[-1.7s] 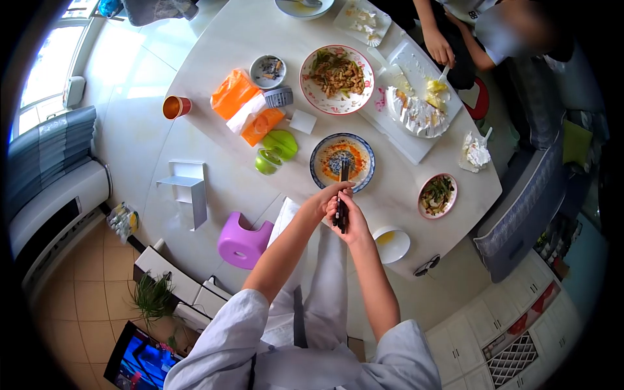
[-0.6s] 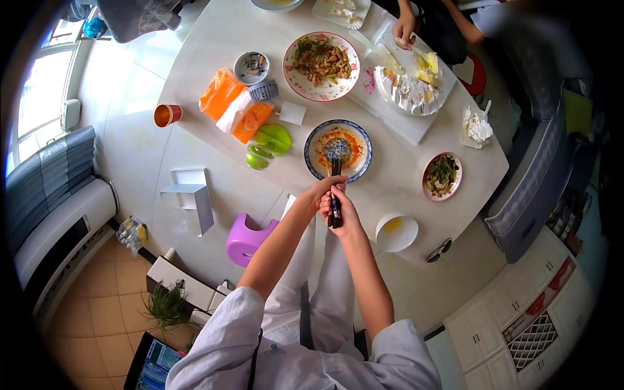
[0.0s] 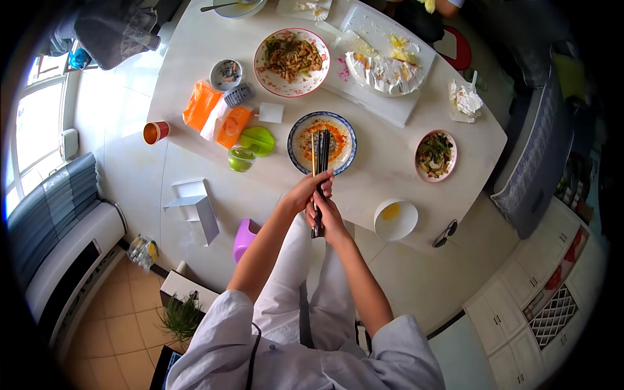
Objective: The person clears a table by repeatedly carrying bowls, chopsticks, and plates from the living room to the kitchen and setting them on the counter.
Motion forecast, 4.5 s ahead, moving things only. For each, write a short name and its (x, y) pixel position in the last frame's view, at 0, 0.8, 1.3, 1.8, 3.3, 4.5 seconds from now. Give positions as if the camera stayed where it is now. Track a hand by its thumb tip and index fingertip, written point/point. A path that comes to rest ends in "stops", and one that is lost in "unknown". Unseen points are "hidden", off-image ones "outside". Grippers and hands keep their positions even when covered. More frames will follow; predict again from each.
bundle of chopsticks: (320, 182) (305, 164) (297, 167) (361, 198) (417, 285) (553, 276)
white bowl with yellow residue: (396, 219) (396, 219) (396, 219) (396, 219) (424, 298) (547, 288)
left hand: (330, 171)/(331, 180) (314, 173)/(310, 179) (302, 173)/(304, 177) (368, 212)/(364, 203) (423, 294)/(418, 283) (552, 282)/(550, 277)
right hand: (316, 193)/(315, 204) (311, 205)/(304, 197) (329, 196)/(327, 188) (422, 229)/(425, 229) (431, 308)/(424, 303) (544, 297)/(543, 294)

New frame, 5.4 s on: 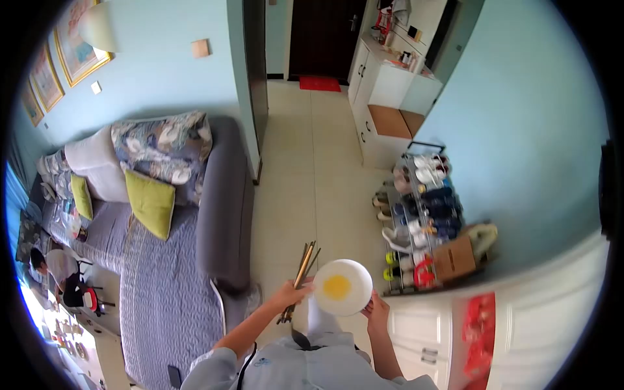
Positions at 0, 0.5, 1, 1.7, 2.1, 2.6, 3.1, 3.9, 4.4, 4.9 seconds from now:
bundle of chopsticks: (299, 282) (293, 117) (298, 59) (261, 33) (239, 32) (216, 26) (214, 24) (185, 27) (167, 32) (163, 32)
white bowl with yellow residue: (342, 287) (320, 104) (314, 51) (272, 25) (247, 24) (224, 21) (220, 20) (189, 23) (171, 27) (167, 28)
left hand: (314, 289)/(311, 282) (305, 105)/(301, 111) (305, 49)/(303, 54) (265, 25)/(264, 28) (243, 25)/(242, 28) (219, 21)/(218, 23) (216, 19)/(216, 21) (186, 23)/(186, 25) (169, 28)/(168, 29) (164, 29)/(164, 30)
right hand: (373, 292)/(364, 294) (340, 101)/(337, 106) (327, 51)/(323, 54) (280, 23)/(279, 25) (254, 22)/(253, 23) (230, 21)/(228, 22) (226, 18)/(225, 20) (193, 21)/(193, 23) (175, 25)/(174, 26) (171, 27)/(171, 28)

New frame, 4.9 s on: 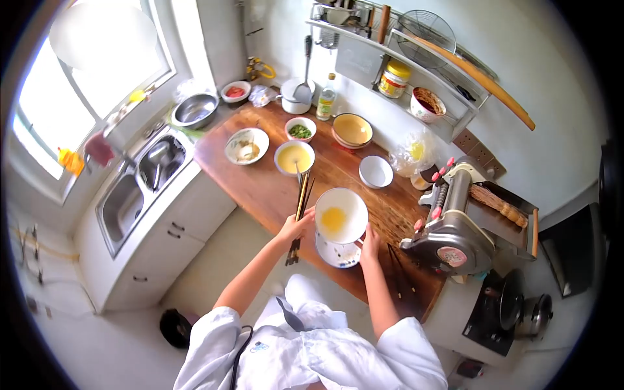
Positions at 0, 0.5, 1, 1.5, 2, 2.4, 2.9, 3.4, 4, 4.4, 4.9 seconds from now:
bundle of chopsticks: (299, 216) (315, 186) (313, 183) (339, 181) (337, 183) (337, 183) (337, 183) (337, 183) (337, 183) (340, 180) (336, 183)
white bowl with yellow residue: (340, 215) (340, 184) stops
pair of dark chopsticks: (400, 271) (400, 271) (400, 271) (400, 271) (400, 271) (400, 271) (400, 271) (394, 269) (349, 183) (348, 183) (357, 186)
left hand: (313, 216)/(314, 211) (326, 176)/(323, 182) (323, 174)/(323, 180) (345, 180)/(340, 184) (336, 187)/(338, 181) (350, 219)/(355, 210) (397, 283)/(396, 282) (388, 284)/(387, 285) (343, 192)/(338, 193) (340, 189)/(340, 187) (364, 235)/(367, 236)
right hand: (368, 224)/(359, 225) (362, 191)/(357, 192) (329, 202)/(327, 205) (322, 196)/(325, 200) (328, 191)/(325, 197) (352, 252)/(356, 251) (407, 291)/(418, 286) (386, 287)/(390, 289) (336, 196)/(336, 201) (337, 196)/(341, 202) (367, 248)/(366, 250)

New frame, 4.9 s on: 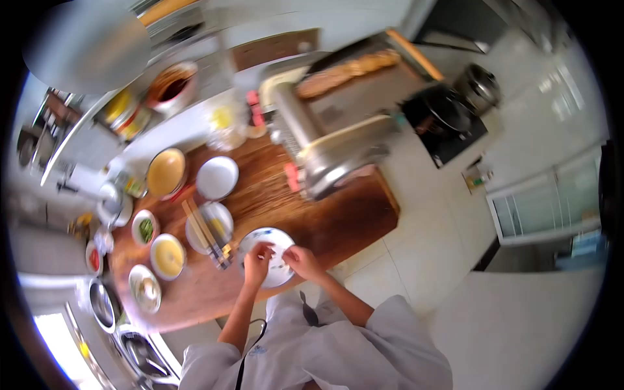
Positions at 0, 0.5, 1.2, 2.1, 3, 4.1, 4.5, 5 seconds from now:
left hand: (269, 250)/(273, 247) (465, 256)/(465, 254) (534, 217)/(534, 217) (561, 255)/(560, 256) (570, 250)/(570, 250) (566, 299)/(566, 299) (561, 319)/(560, 320) (556, 335)/(556, 335)
right hand: (284, 256)/(285, 257) (468, 257)/(464, 258) (535, 221)/(534, 221) (561, 257)/(561, 256) (571, 251)/(571, 250) (567, 299)/(566, 300) (561, 320)/(561, 320) (555, 338)/(555, 338)

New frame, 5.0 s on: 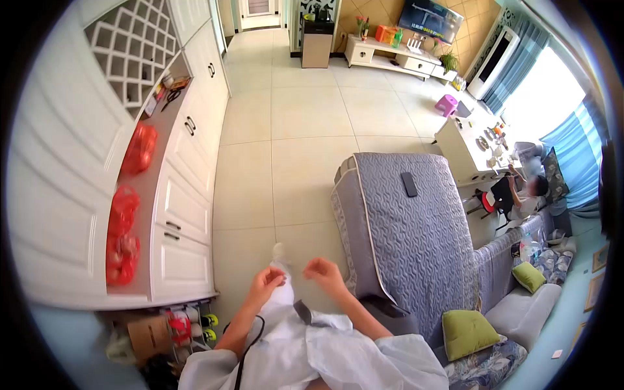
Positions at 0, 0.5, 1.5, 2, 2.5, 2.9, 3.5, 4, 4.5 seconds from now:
left hand: (281, 277)/(282, 275) (325, 108)/(326, 108) (421, 51)/(421, 52) (446, 55)/(447, 57) (475, 68)/(475, 69) (495, 87)/(494, 88) (492, 113)/(491, 114) (492, 127)/(490, 130) (494, 131)/(492, 133)
right hand: (308, 272)/(308, 270) (341, 115)/(339, 114) (427, 69)/(426, 68) (457, 70)/(457, 69) (473, 74)/(472, 74) (494, 95)/(494, 95) (488, 114)/(488, 114) (489, 131)/(488, 134) (489, 135)/(487, 138)

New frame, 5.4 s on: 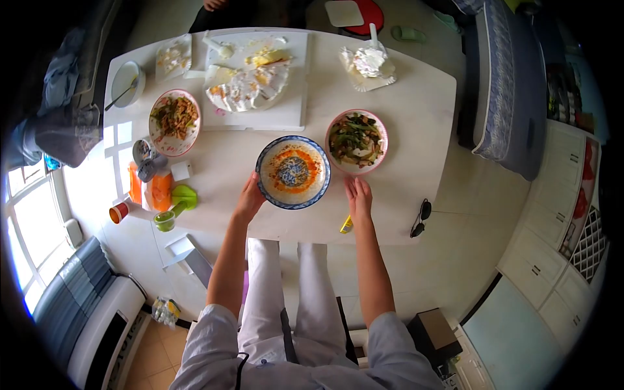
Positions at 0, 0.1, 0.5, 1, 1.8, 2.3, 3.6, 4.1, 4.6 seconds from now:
blue-rimmed plate with sauce stains: (293, 173) (295, 172) (286, 170) (283, 185) (482, 302) (542, 264) (591, 136) hidden hidden
pink bowl of green vegetables: (356, 141) (356, 141) (358, 141) (369, 184) (492, 318) (535, 295) (593, 149) hidden hidden
left hand: (255, 174)/(267, 167) (258, 173)/(270, 166) (250, 174)/(262, 168) (241, 187)/(255, 180) (484, 305)/(482, 297) (549, 257)/(546, 253) (592, 132)/(590, 131) unknown
right hand: (356, 180)/(356, 175) (357, 177)/(359, 170) (359, 170)/(362, 162) (365, 214)/(369, 206) (480, 337)/(481, 331) (527, 309)/(526, 305) (594, 159)/(593, 157) unknown

